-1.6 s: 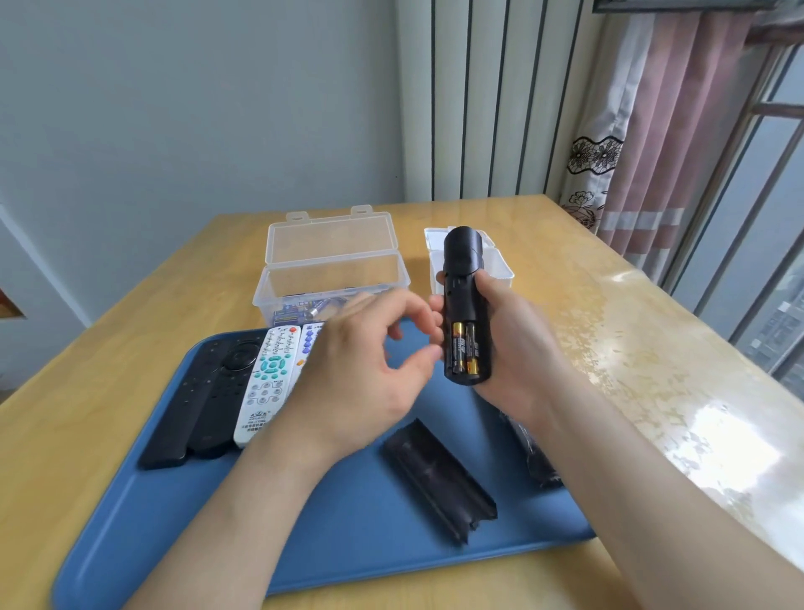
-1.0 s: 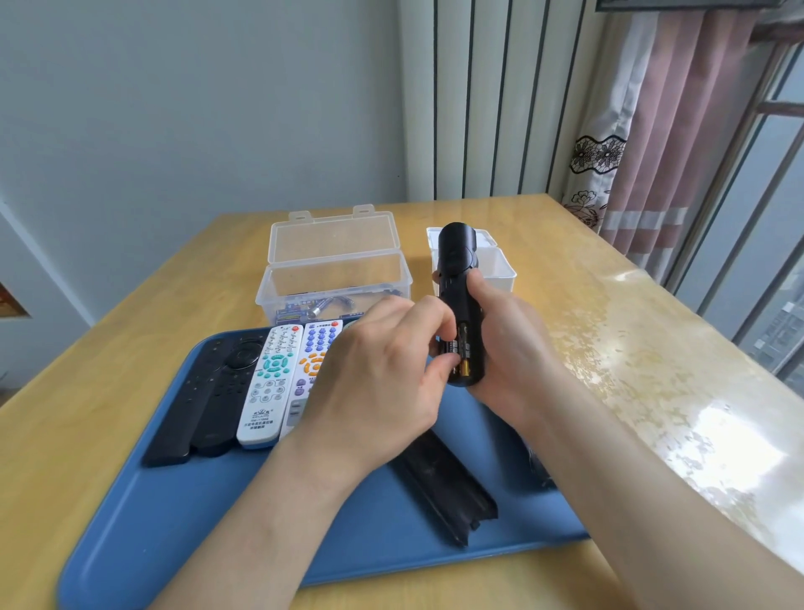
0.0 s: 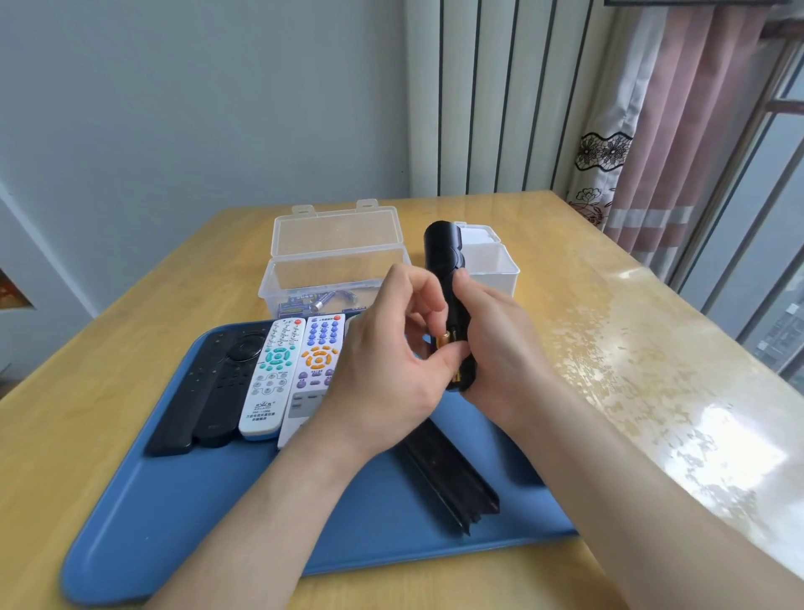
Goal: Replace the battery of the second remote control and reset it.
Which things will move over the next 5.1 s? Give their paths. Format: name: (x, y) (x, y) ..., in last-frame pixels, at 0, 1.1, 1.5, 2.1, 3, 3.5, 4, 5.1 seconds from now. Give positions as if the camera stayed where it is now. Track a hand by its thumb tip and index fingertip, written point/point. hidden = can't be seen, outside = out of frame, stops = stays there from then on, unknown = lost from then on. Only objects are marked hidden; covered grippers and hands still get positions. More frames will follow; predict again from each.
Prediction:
slim black remote control: (448, 302) (449, 327) (455, 324) (459, 341) (451, 341) (438, 338) (439, 320) (442, 321)
black and gold battery: (445, 342) hidden hidden hidden hidden hidden (399, 340) (399, 310)
black and gold battery: (472, 345) (472, 345) (472, 345) (472, 345) (472, 345) (421, 276) (425, 273) (429, 277)
left hand: (465, 345)/(441, 311) (454, 335)/(453, 334) (449, 307)/(419, 305) (468, 300)/(475, 248) (454, 303)/(462, 233) (410, 267)/(423, 245) (423, 261)/(421, 251) (425, 264)/(434, 256)
right hand: (454, 272)/(427, 303) (439, 273)/(422, 271) (447, 261)/(434, 282) (464, 286)/(459, 295) (452, 274)/(435, 293) (428, 278)/(403, 267) (428, 278)/(411, 242) (432, 275)/(415, 244)

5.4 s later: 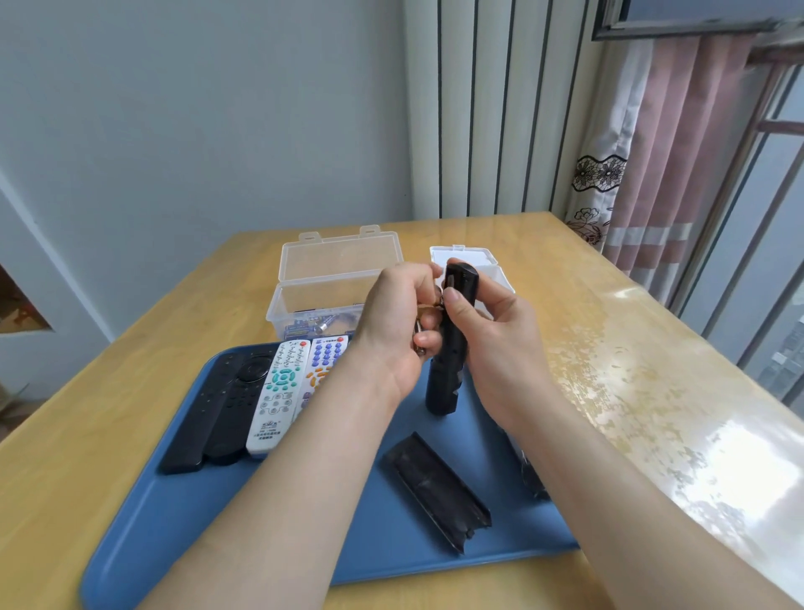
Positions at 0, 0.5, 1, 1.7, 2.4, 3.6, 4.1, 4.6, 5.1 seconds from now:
slim black remote control: (451, 340) (493, 319) (532, 272) (457, 270) (396, 274) (446, 315) (450, 334) (434, 346) (416, 359)
black and gold battery: (438, 294) (402, 281) hidden hidden hidden hidden hidden hidden hidden
purple battery: hidden hidden hidden hidden hidden (366, 299) (398, 305) (379, 304) (381, 291)
purple battery: hidden hidden hidden hidden hidden hidden (362, 321) (346, 311) (344, 309)
left hand: (427, 305)/(438, 281) (405, 269)/(422, 268) (475, 230)/(483, 241) (366, 267)/(380, 271) (369, 307)/(369, 320) (399, 296)/(410, 279) (408, 321)/(421, 269) (394, 316)/(391, 290) (379, 290)/(379, 255)
right hand: (445, 291)/(432, 277) (519, 250)/(491, 258) (508, 235)/(505, 237) (421, 271)/(416, 266) (384, 301)/(380, 294) (392, 281)/(392, 292) (394, 328)/(397, 295) (429, 253)/(379, 288) (401, 266)/(358, 304)

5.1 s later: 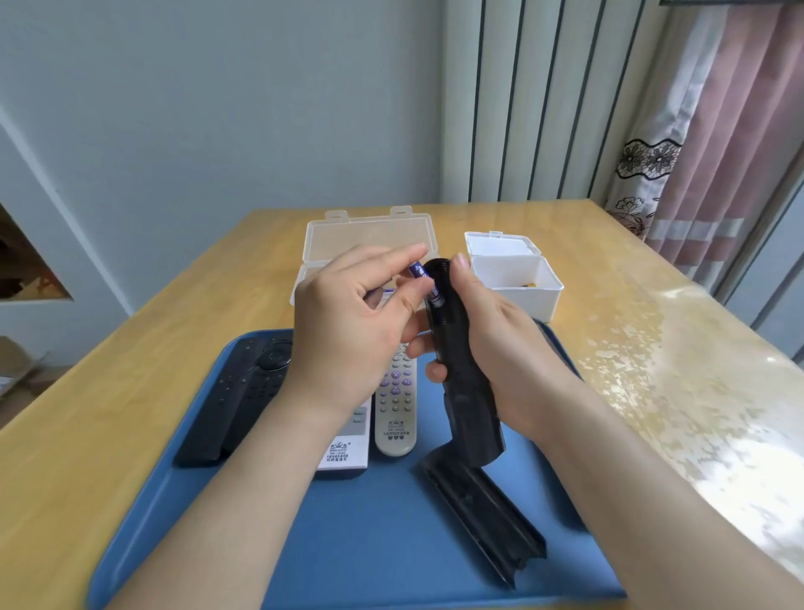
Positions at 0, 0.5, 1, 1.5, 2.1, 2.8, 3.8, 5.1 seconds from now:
slim black remote control: (462, 362) (472, 364) (481, 360) (481, 364) (482, 359) (449, 378) (504, 337) (507, 367)
long black battery cover: (484, 513) (484, 513) (484, 513) (484, 513) (484, 513) (484, 513) (484, 513) (438, 361)
purple battery: (425, 282) (443, 293) (459, 299) (455, 304) (462, 276) stops
purple battery: (376, 298) (381, 293) (387, 288) (392, 284) (409, 290) (430, 297) (486, 278) (486, 278)
left hand: (422, 280)/(425, 240) (440, 288)/(439, 246) (440, 292)/(463, 286) (400, 260)/(423, 254) (474, 322)/(487, 289) (447, 306)/(428, 235) (352, 244)/(376, 242) (414, 368)/(433, 335)
right hand: (450, 253)/(398, 295) (461, 250)/(410, 296) (448, 271)/(434, 302) (450, 275)/(427, 292) (481, 258)/(428, 279) (441, 270)/(383, 310) (483, 295)/(468, 290) (453, 357)/(431, 330)

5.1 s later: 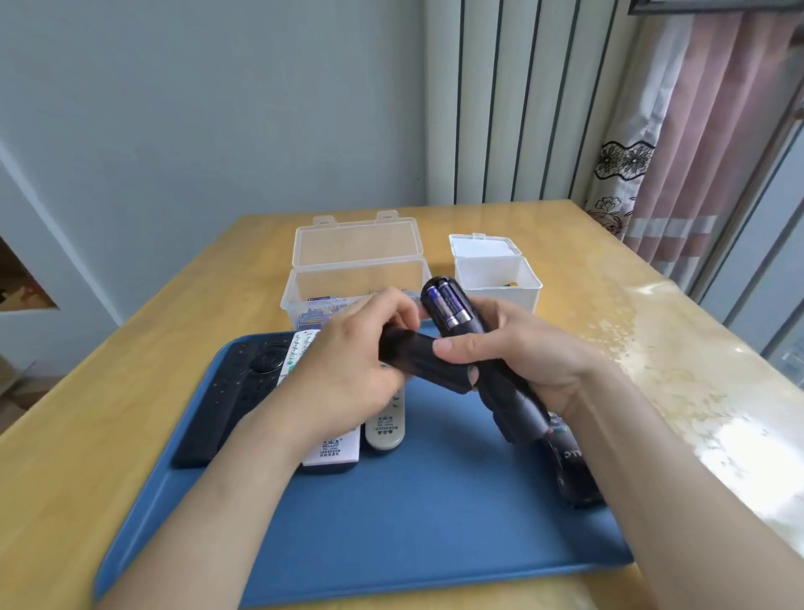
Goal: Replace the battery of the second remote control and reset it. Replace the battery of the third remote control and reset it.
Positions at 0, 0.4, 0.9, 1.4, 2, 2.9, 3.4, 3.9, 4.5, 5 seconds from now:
slim black remote control: (485, 361) (456, 388) (429, 315) (412, 337) (429, 341) (450, 309) (451, 325) (463, 339) (444, 381) (493, 380)
long black battery cover: (425, 358) (398, 389) (366, 355) (344, 334) (379, 342) (423, 337) (430, 357) (456, 376) hidden hidden
left hand: (400, 365)/(417, 334) (419, 295)/(410, 300) (355, 266)/(353, 284) (389, 314)/(381, 308) (413, 363)/(421, 310) (438, 339)/(462, 286) (438, 406)/(466, 300) (437, 430)/(470, 326) (466, 371)/(448, 311) (489, 404)/(478, 380)
right hand: (435, 353)/(414, 329) (393, 409)/(372, 342) (441, 322)/(431, 318) (447, 307)/(430, 337) (455, 311)/(432, 335) (480, 241)/(467, 247) (490, 245)/(473, 246) (485, 253)/(464, 261) (469, 277)/(456, 258) (500, 355)/(484, 323)

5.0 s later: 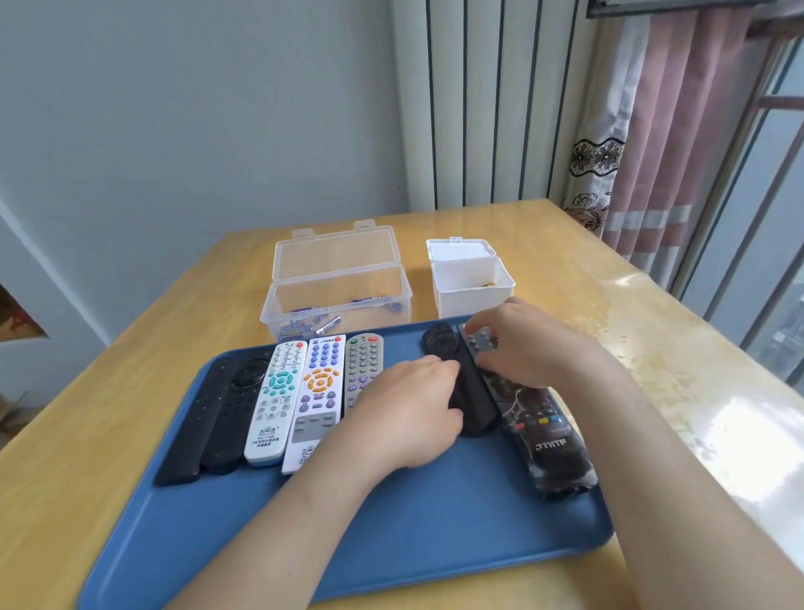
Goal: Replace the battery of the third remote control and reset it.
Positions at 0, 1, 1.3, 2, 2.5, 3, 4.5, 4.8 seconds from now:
slim black remote control: (462, 379) (432, 423) stops
gray remote with dark back: (363, 365) (373, 366) (373, 292) (404, 296) (417, 290) (399, 310) (379, 316) (372, 322)
small battery cover with label: hidden hidden (392, 328) (416, 345) (372, 317) (396, 479) stops
black and silver battery: hidden hidden hidden hidden (417, 324) (417, 324) (402, 336) (396, 340)
left hand: (465, 403)/(455, 380) (395, 350)/(405, 342) (383, 291)/(384, 248) (419, 335)/(432, 282) (389, 309)/(383, 281) (398, 334)/(393, 321) (398, 341)/(401, 318) (399, 349)/(396, 330)
right hand: (477, 354)/(461, 324) (414, 313)/(395, 310) (386, 291)/(350, 303) (421, 323)/(386, 308) (413, 288)/(393, 303) (415, 295)/(391, 314) (413, 262)/(374, 322) (406, 265)/(372, 334)

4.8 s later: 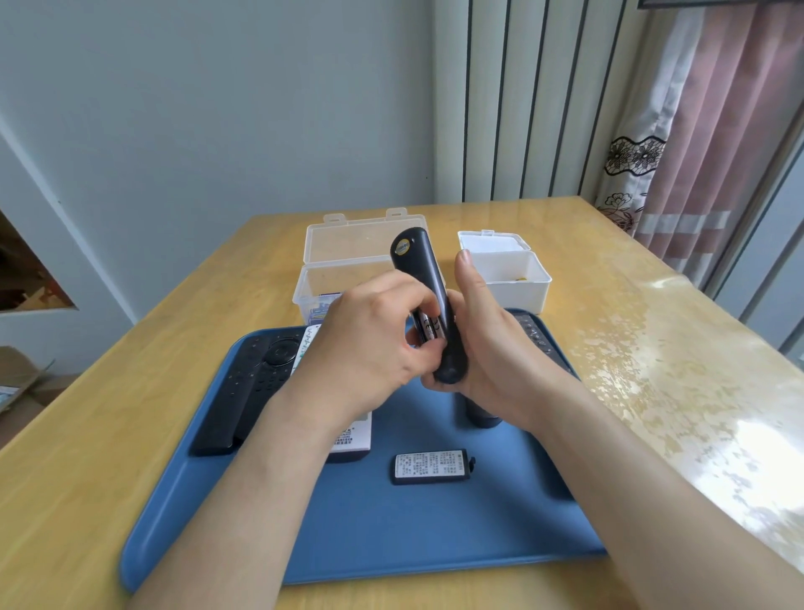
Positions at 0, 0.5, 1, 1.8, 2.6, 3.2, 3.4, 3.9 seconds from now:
gray remote with dark back: (431, 303) (431, 302) (435, 299) (433, 298) (437, 292) (440, 288) (435, 291) (433, 283)
black and silver battery: (437, 327) (433, 320) (418, 308) hidden hidden hidden hidden (394, 295)
black and silver battery: (426, 326) (426, 326) (426, 326) (432, 325) (436, 309) (436, 305) (427, 308) (422, 297)
left hand: (439, 336)/(435, 317) (435, 326)/(449, 312) (414, 312)/(442, 284) (440, 334)/(440, 316) (415, 312)/(414, 299) (447, 317)/(423, 302) (447, 304)/(421, 297) (449, 300)/(422, 277)
right hand: (452, 251)/(413, 319) (455, 253)/(401, 306) (459, 250)/(408, 299) (452, 254)/(402, 312) (457, 261)/(413, 289) (453, 277)/(423, 300) (444, 288)/(419, 306) (442, 282)/(413, 298)

